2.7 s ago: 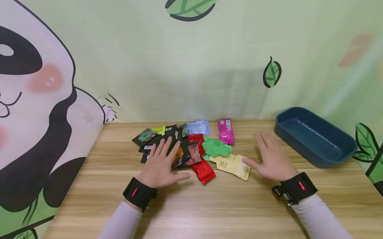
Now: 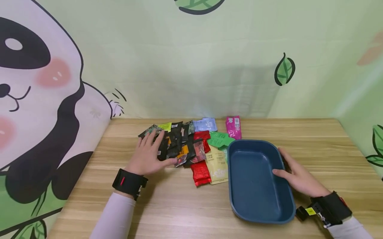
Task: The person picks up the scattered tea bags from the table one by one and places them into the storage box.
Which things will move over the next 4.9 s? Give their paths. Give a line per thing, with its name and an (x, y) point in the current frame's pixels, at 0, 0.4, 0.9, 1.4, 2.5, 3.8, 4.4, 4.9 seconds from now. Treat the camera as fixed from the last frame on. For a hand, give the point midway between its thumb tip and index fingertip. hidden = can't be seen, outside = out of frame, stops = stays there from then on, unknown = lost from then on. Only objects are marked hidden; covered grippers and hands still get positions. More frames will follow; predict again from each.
dark blue plastic storage box: (260, 181) (258, 185) (252, 189) stops
black tea bag with green label: (150, 130) (150, 130) (153, 131) (152, 130) (150, 131) (248, 155) (260, 169) (260, 169)
left hand: (169, 143) (154, 133) (155, 127) (153, 128) (149, 135) (231, 151) (239, 152) (181, 129)
right hand: (267, 154) (263, 159) (256, 161) (254, 161) (258, 169) (259, 172) stops

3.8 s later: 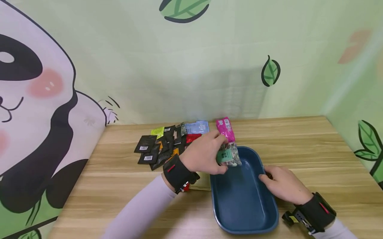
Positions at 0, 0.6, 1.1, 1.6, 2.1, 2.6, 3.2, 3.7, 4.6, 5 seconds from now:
black tea bag with green label: (228, 155) (234, 165) stops
black tea bag with barcode: (145, 143) (145, 143) (145, 143) (145, 143) (148, 141) (150, 141) (155, 138) (196, 136) (231, 174) (231, 174)
left hand: (222, 152) (229, 153) (174, 133) (154, 134) (149, 137) (150, 140) (155, 135) (194, 134) (237, 157) (194, 141)

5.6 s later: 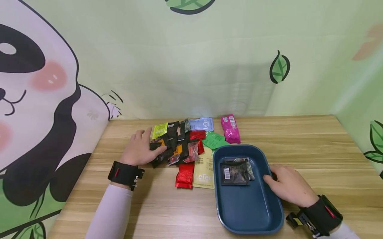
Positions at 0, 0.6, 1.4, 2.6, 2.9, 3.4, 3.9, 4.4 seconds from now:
black tea bag with barcode: (154, 146) (152, 146) (155, 147) (210, 154) (239, 171) (238, 191) stops
left hand: (159, 136) (152, 144) (154, 146) (205, 150) (231, 163) (243, 174) (210, 152) (177, 136)

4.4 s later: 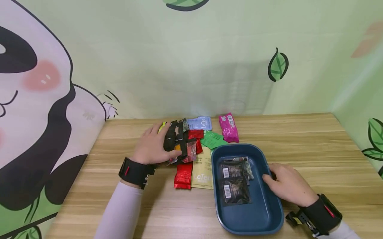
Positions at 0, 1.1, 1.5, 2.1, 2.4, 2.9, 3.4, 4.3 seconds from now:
black tea bag with orange label: hidden (156, 145) (158, 144) (176, 141) (199, 152) (228, 177) (242, 211) (242, 211)
left hand: (175, 136) (159, 141) (160, 141) (177, 139) (199, 149) (226, 172) (240, 187) (191, 144)

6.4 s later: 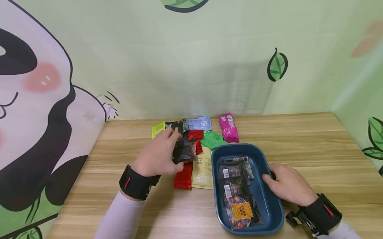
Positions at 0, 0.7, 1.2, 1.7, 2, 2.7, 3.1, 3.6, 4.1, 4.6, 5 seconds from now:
black tea bag with barcode: (183, 153) (236, 195) (247, 210) stops
lime yellow tea bag: (158, 129) (158, 129) (158, 129) (158, 129) (158, 129) (158, 129) (161, 131) (162, 138) (168, 139) (186, 145) (217, 167)
left hand: (181, 149) (231, 188) (244, 202) (212, 154) (188, 135) (166, 131) (162, 133) (163, 138) (169, 139) (186, 144) (216, 164)

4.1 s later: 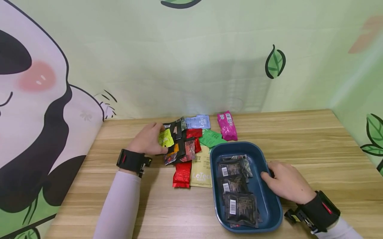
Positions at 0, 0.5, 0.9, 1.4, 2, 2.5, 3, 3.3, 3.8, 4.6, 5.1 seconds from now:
lime yellow tea bag: (166, 138) (184, 144) (216, 166) (236, 195) (231, 203) stops
black tea bag with barcode: (169, 126) (169, 126) (169, 126) (169, 126) (169, 126) (169, 126) (169, 126) (167, 133) (165, 134) (162, 134) (180, 130)
left hand: (167, 138) (184, 143) (214, 163) (237, 189) (221, 159) (186, 128) (175, 130) (172, 132) (166, 133) (161, 133) (176, 130)

